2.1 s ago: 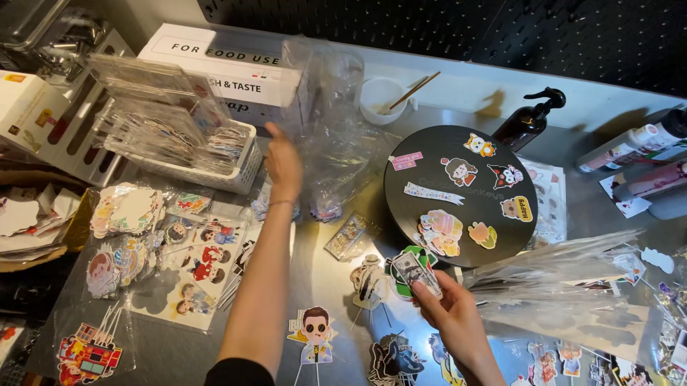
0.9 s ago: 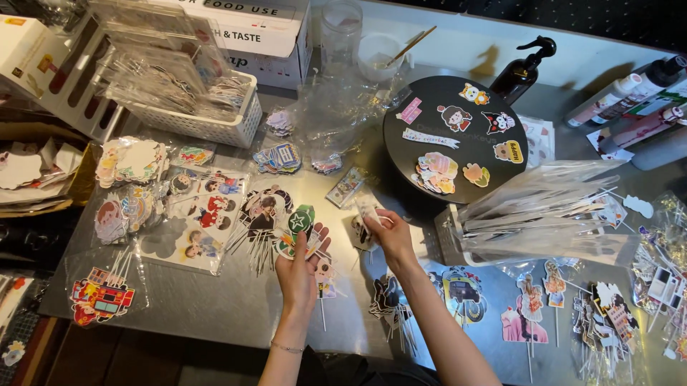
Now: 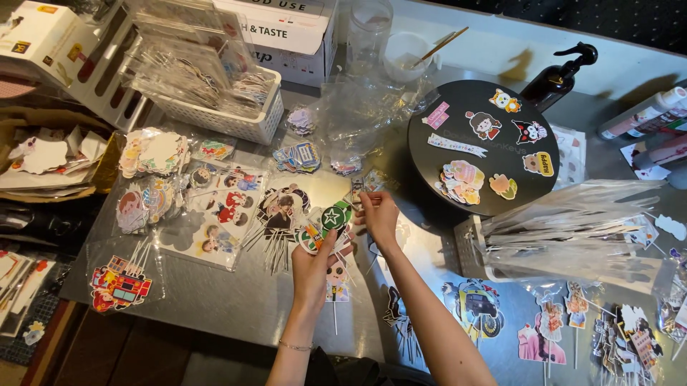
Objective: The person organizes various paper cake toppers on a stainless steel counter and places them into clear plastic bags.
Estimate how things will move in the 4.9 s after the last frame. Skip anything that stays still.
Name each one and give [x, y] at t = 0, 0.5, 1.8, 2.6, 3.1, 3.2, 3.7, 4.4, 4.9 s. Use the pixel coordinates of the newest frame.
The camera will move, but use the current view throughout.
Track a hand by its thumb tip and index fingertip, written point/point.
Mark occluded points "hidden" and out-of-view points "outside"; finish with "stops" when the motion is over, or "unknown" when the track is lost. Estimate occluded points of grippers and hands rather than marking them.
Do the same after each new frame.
bunch of green star-logo toppers: [328, 224] [367, 245] [375, 265] [369, 305] [369, 320] [365, 320] [333, 317] [275, 292] hidden
left hand: [336, 232]/[334, 224] [355, 257]/[362, 255] [368, 271]/[368, 264] [337, 314]/[333, 310] [341, 319]/[342, 315] [330, 316]/[337, 315] [321, 316]/[315, 306] [234, 290]/[237, 290] [278, 293]/[275, 291]
right hand: [359, 194]/[366, 198] [391, 235]/[386, 233] [387, 264]/[387, 252] [392, 297]/[392, 288] [376, 313]/[381, 300] [375, 312]/[380, 300] [338, 322]/[350, 310] [271, 291]/[284, 278] [295, 280]/[287, 283]

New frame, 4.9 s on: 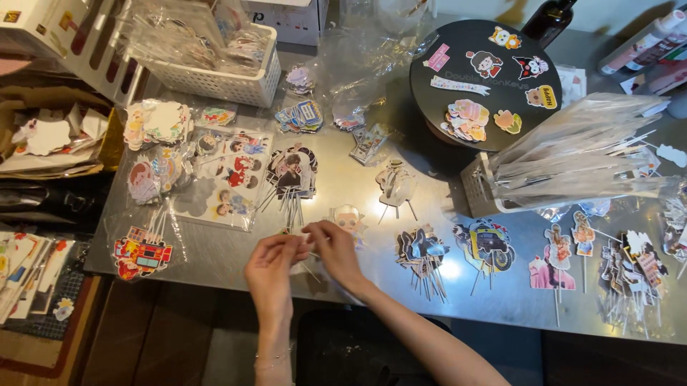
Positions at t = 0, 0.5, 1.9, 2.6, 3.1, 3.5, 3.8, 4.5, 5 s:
clear bag of pink toppers: hidden hidden [597, 181] outside outside outside outside outside outside
left hand: [295, 239]/[292, 238] [351, 111]/[347, 105] [562, 164]/[554, 161] [566, 187]/[557, 179] [578, 197]/[585, 186] outside outside/[683, 283] outside outside
right hand: [310, 230]/[302, 234] [440, 204]/[429, 190] [643, 165]/[654, 155] outside outside outside outside outside outside

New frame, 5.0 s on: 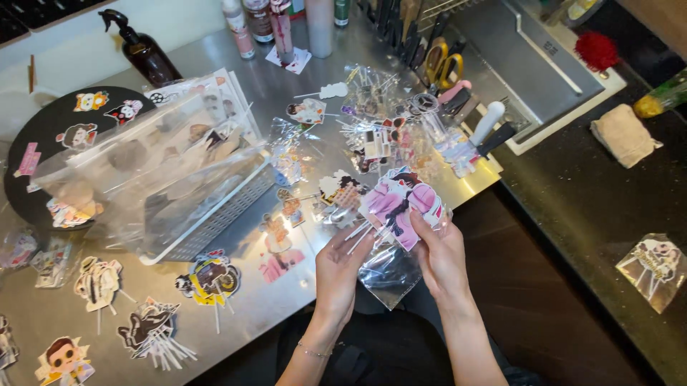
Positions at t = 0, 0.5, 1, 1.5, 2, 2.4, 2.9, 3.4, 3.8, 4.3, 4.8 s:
clear bag of pink toppers: [397, 217] [539, 216] [477, 243] [521, 252] [571, 249] [526, 245] [371, 281] [225, 385] [208, 374] [204, 358] [281, 337]
pink dress lady topper: [281, 265] [281, 265] [281, 265] [281, 265] [281, 265] [281, 265] [281, 265] [281, 265] [281, 265] [295, 272] [339, 214]
small figure topper with white back: [275, 233] [275, 233] [275, 233] [275, 233] [275, 233] [275, 233] [275, 233] [275, 233] [275, 233] [274, 258] [268, 231]
left hand: [371, 239]/[364, 222] [518, 241]/[510, 224] [480, 269]/[476, 250] [517, 288]/[511, 273] [514, 279]/[521, 283] [461, 288]/[469, 287] [327, 371]/[337, 368] outside outside outside [208, 334]/[235, 330]
right hand: [412, 214]/[412, 195] [562, 215]/[561, 191] [497, 238]/[485, 218] [544, 244]/[535, 221] [605, 243]/[592, 224] [559, 244]/[551, 223] [385, 264]/[372, 248] [293, 286]/[277, 283] [321, 304]/[303, 307] [319, 297]/[306, 299] [378, 185]/[365, 194]

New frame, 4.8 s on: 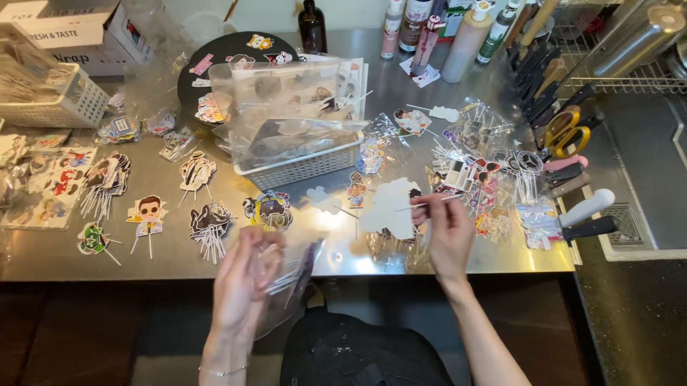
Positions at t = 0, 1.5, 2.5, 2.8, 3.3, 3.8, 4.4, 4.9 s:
clear bag of pink toppers: [292, 273] [579, 126] [486, 158] [490, 153] [497, 153] [513, 140] [535, 136] [513, 116]
pink dress lady topper: [389, 209] [623, 223] [632, 147] [617, 142] [617, 135] [603, 122] [542, 144] hidden
left hand: [247, 233]/[266, 241] [562, 158]/[523, 124] [485, 148]/[474, 150] [489, 139]/[480, 133] [496, 142]/[482, 135] [514, 122]/[497, 121] [539, 125]/[514, 120] [522, 109]/[500, 111]
right hand: [434, 197]/[419, 201] [680, 142]/[640, 134] outside/[677, 137] outside/[649, 140] outside/[666, 113] outside/[664, 111] [605, 130]/[579, 133] [577, 106]/[560, 106]

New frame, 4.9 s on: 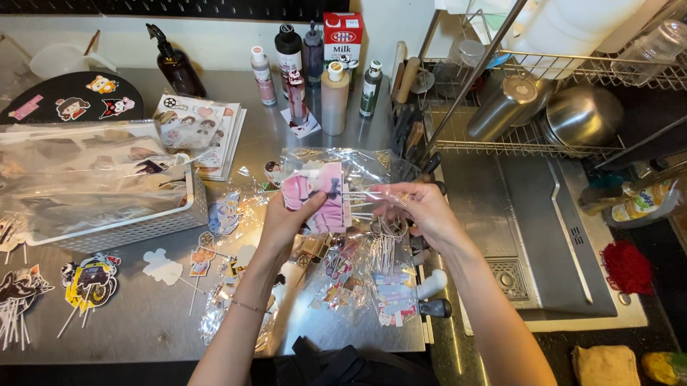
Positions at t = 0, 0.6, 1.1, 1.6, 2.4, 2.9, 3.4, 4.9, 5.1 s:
clear bag of pink toppers: [324, 198] [260, 206] [272, 232] [273, 242] [270, 243] [268, 232] [295, 239] [311, 225] [313, 220]
clear bag of black car-logo toppers: [389, 227] [389, 227] [380, 212] [366, 204] [382, 181] stops
rounded pink patterned topper: hidden hidden hidden [344, 241] [344, 241] [346, 246] [346, 229] [346, 226] [342, 215]
left hand: [329, 194]/[319, 189] [254, 201]/[250, 198] [262, 225]/[264, 224] [265, 237]/[272, 236] [260, 234]/[269, 233] [258, 222]/[267, 220] [286, 236]/[285, 223] [312, 221]/[306, 218] [312, 217]/[306, 212]
right hand: [384, 194]/[376, 189] [335, 275]/[334, 278] [315, 268]/[348, 228] [362, 236]/[362, 224] [353, 199]/[362, 209] [349, 262]/[368, 242] [352, 245]/[346, 224] [353, 234]/[351, 213] [350, 220]/[345, 206]

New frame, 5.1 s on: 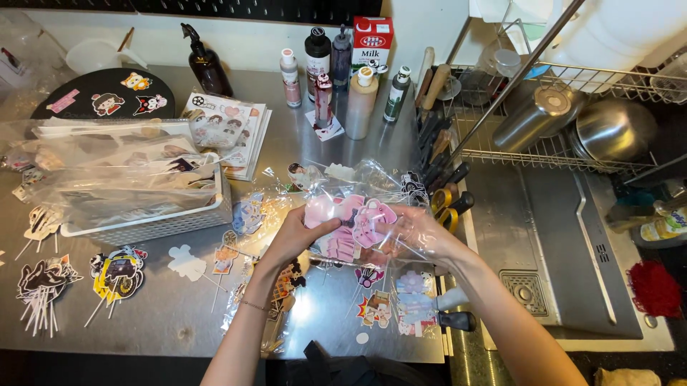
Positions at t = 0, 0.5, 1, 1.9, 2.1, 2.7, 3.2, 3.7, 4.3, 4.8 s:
clear bag of pink toppers: [341, 226] [344, 210] [328, 207] [262, 228] [269, 231] [272, 236] [309, 246] [314, 242] [315, 244] [315, 233]
rounded pink patterned topper: [372, 223] [338, 203] [309, 202] [242, 226] [250, 229] [253, 235] [290, 236] [293, 236] [296, 235] [296, 223]
pink and white cosmetics topper: hidden [369, 253] [369, 253] [369, 253] [370, 252] [373, 246] [382, 229] [379, 233] [395, 265] [369, 239]
left hand: [342, 223]/[335, 217] [353, 206]/[341, 202] [335, 203]/[325, 199] [256, 220]/[256, 217] [265, 224]/[263, 219] [265, 229]/[267, 223] [309, 237]/[306, 233] [321, 239]/[309, 236] [322, 239]/[310, 237] [321, 228]/[311, 228]
right hand: [379, 228]/[373, 213] [384, 229]/[379, 199] [377, 211]/[371, 201] [381, 258]/[398, 260] [360, 265]/[393, 250] [383, 256]/[387, 254] [395, 224]/[390, 218] [390, 235]/[383, 219] [410, 251]/[394, 235] [373, 233]/[368, 215]

